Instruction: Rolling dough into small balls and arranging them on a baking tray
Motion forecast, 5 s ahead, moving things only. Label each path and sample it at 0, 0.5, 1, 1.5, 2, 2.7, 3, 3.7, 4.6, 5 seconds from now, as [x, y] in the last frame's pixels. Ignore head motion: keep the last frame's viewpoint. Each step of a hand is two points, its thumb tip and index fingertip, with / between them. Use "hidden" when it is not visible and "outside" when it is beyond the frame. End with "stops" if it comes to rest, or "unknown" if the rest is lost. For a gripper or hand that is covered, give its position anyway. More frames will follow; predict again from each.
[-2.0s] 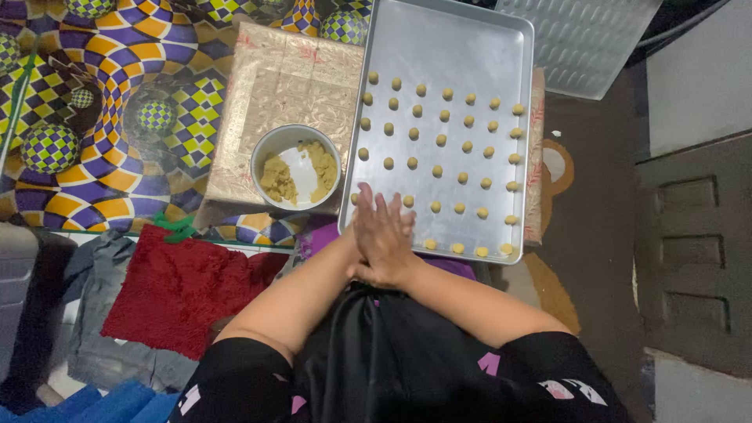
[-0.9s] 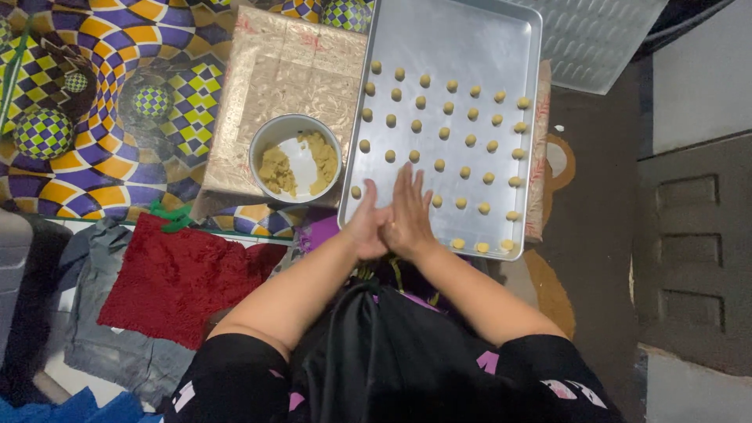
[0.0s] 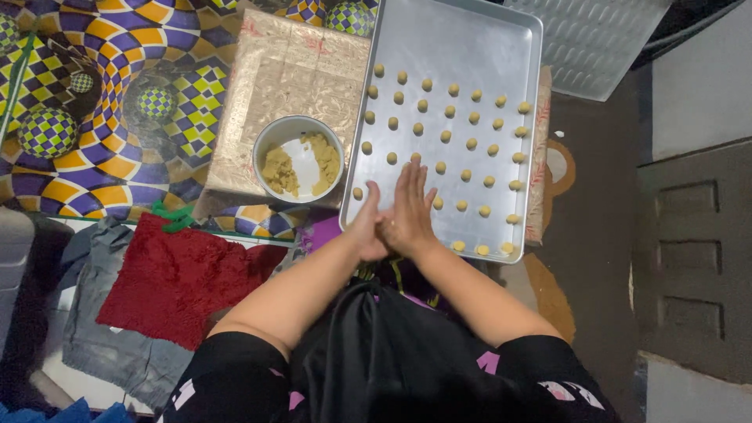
left hand: [361, 181]/[415, 198] [373, 177]/[410, 179] [360, 182]/[408, 196] [359, 184]/[404, 185] [353, 178]/[406, 188] [365, 179]/[390, 177] [364, 172]/[408, 187] [353, 175]/[405, 183] [346, 174]/[394, 185] [352, 178]/[402, 182]
right hand: [374, 216]/[404, 164] [364, 229]/[395, 175] [358, 256]/[385, 190] [356, 258]/[375, 196] [361, 246]/[389, 189] [361, 249]/[387, 187] [380, 215]/[409, 169] [366, 246]/[391, 186] [369, 244]/[394, 185] [360, 256]/[382, 194]

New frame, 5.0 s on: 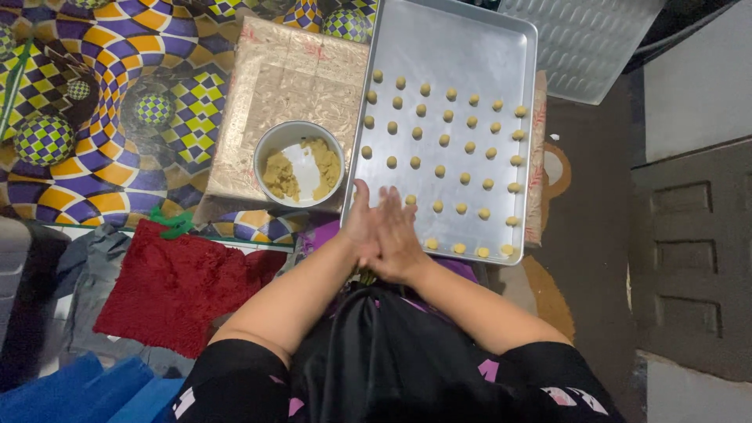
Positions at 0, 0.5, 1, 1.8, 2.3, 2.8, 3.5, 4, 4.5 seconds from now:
left hand: [350, 180]/[399, 184] [348, 179]/[402, 188] [356, 178]/[412, 192] [350, 172]/[400, 183] [349, 176]/[401, 184] [350, 180]/[400, 184] [363, 174]/[403, 182] [346, 178]/[393, 185] [349, 180]/[400, 189]
right hand: [358, 258]/[380, 195] [366, 239]/[391, 185] [370, 224]/[395, 173] [362, 246]/[384, 188] [374, 233]/[392, 184] [380, 227]/[394, 184] [360, 233]/[378, 179] [358, 254]/[367, 198] [363, 248]/[386, 187]

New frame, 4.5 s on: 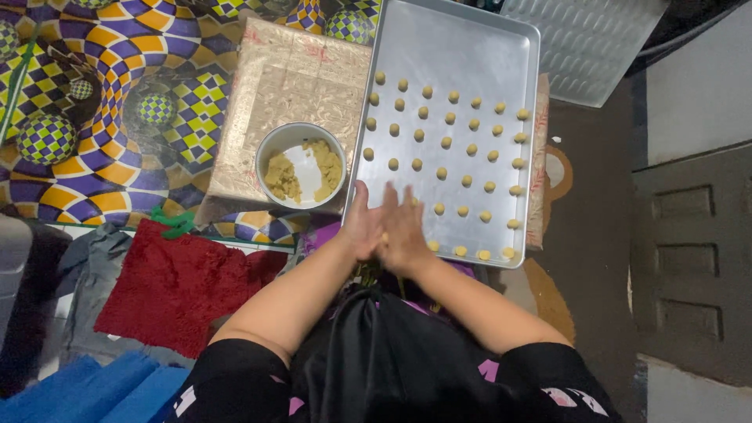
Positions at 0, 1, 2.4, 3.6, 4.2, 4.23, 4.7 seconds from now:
left hand: [350, 181]/[402, 190] [356, 180]/[407, 191] [351, 183]/[404, 193] [350, 177]/[406, 189] [369, 188]/[415, 202] [368, 187]/[411, 198] [369, 185]/[389, 183]
right hand: [364, 249]/[387, 189] [386, 215]/[406, 173] [380, 215]/[401, 173] [372, 236]/[386, 179] [366, 220]/[398, 171] [363, 227]/[392, 175] [356, 248]/[374, 190]

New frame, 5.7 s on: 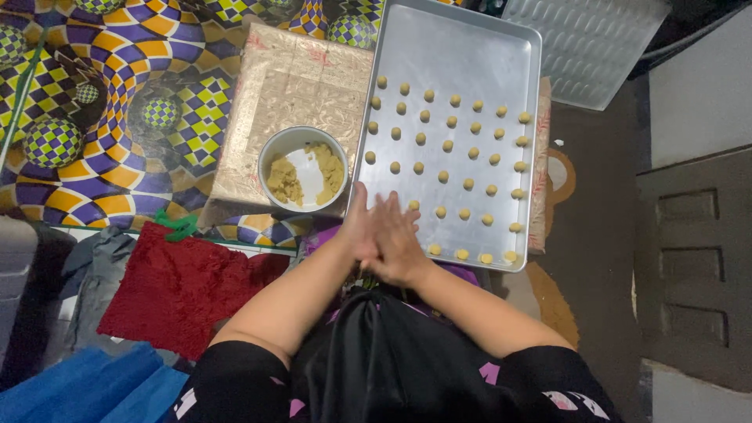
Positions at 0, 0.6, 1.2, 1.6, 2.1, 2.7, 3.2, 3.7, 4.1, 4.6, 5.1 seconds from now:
left hand: [350, 181]/[395, 192] [357, 186]/[412, 193] [364, 188]/[411, 200] [358, 186]/[412, 196] [359, 184]/[411, 194] [361, 188]/[412, 200] [376, 191]/[411, 193] [368, 187]/[398, 192] [363, 189]/[406, 203] [356, 188]/[397, 196] [353, 184]/[398, 197]
right hand: [357, 266]/[370, 211] [381, 219]/[404, 177] [374, 224]/[393, 179] [379, 223]/[399, 179] [374, 226]/[393, 179] [366, 234]/[390, 180] [360, 253]/[377, 194] [360, 258]/[373, 205] [362, 254]/[372, 197] [351, 264]/[369, 202] [355, 272]/[370, 205]

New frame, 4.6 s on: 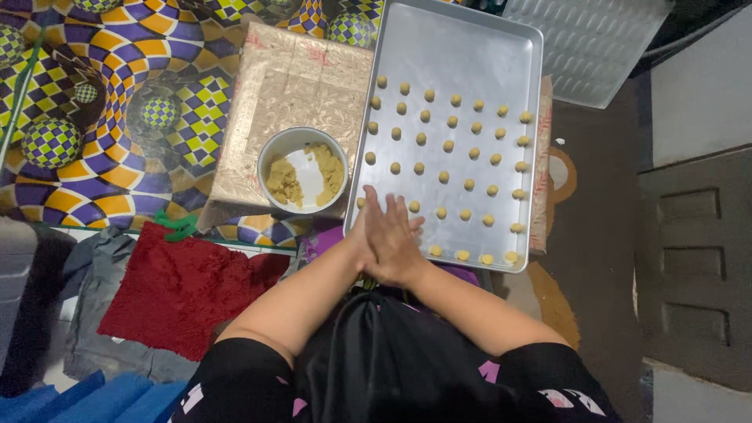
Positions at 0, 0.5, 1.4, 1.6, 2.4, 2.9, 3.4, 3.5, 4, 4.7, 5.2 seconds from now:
small yellow dough ball: hidden hidden hidden [399, 226] hidden hidden hidden [397, 227] [394, 229] [383, 237] [397, 206]
left hand: [357, 186]/[398, 195] [354, 183]/[400, 196] [359, 183]/[406, 193] [355, 176]/[410, 186] [354, 182]/[396, 192] [351, 181]/[400, 188] [348, 182]/[400, 192] [355, 184]/[408, 194] [352, 186]/[406, 194] [340, 189]/[385, 200] [343, 195]/[351, 199]
right hand: [352, 264]/[370, 201] [355, 272]/[371, 204] [356, 271]/[368, 207] [383, 228]/[404, 182] [363, 260]/[374, 207] [370, 263]/[378, 204] [369, 254]/[383, 201] [384, 230]/[400, 186] [379, 230]/[394, 185] [379, 247]/[379, 225] [392, 211]/[396, 197]

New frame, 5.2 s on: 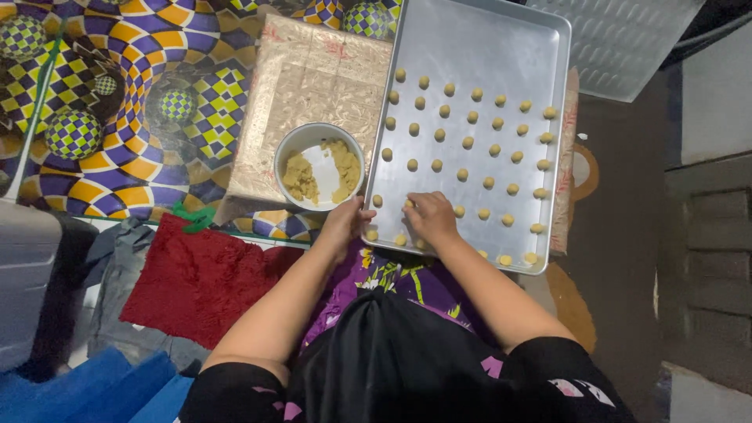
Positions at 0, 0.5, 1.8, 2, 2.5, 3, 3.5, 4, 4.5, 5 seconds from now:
metal baking tray: [469, 132] [469, 132] [469, 132] [469, 132] [488, 137] [494, 138] [498, 136] [515, 147] [512, 145] [518, 160]
round metal bowl of dough: [320, 167] [320, 167] [320, 167] [320, 167] [320, 167] [320, 167] [313, 173] [316, 176] [311, 175] [288, 147]
left hand: [354, 194]/[362, 197] [382, 224]/[388, 200] [373, 228]/[369, 196] [369, 230]/[361, 199] [379, 222]/[373, 214] [354, 198]/[359, 202] [336, 192]/[356, 197] [347, 194]/[361, 199] [332, 193]/[351, 194] [312, 171]/[321, 181]
right hand: [404, 209]/[408, 195] [411, 213]/[421, 189] [429, 266]/[425, 257] [431, 264]/[426, 259] [490, 259]/[485, 251] [409, 243]/[418, 240] [433, 253]/[437, 246] [473, 243]/[485, 241] [442, 189]/[443, 187] [474, 241]/[466, 237]

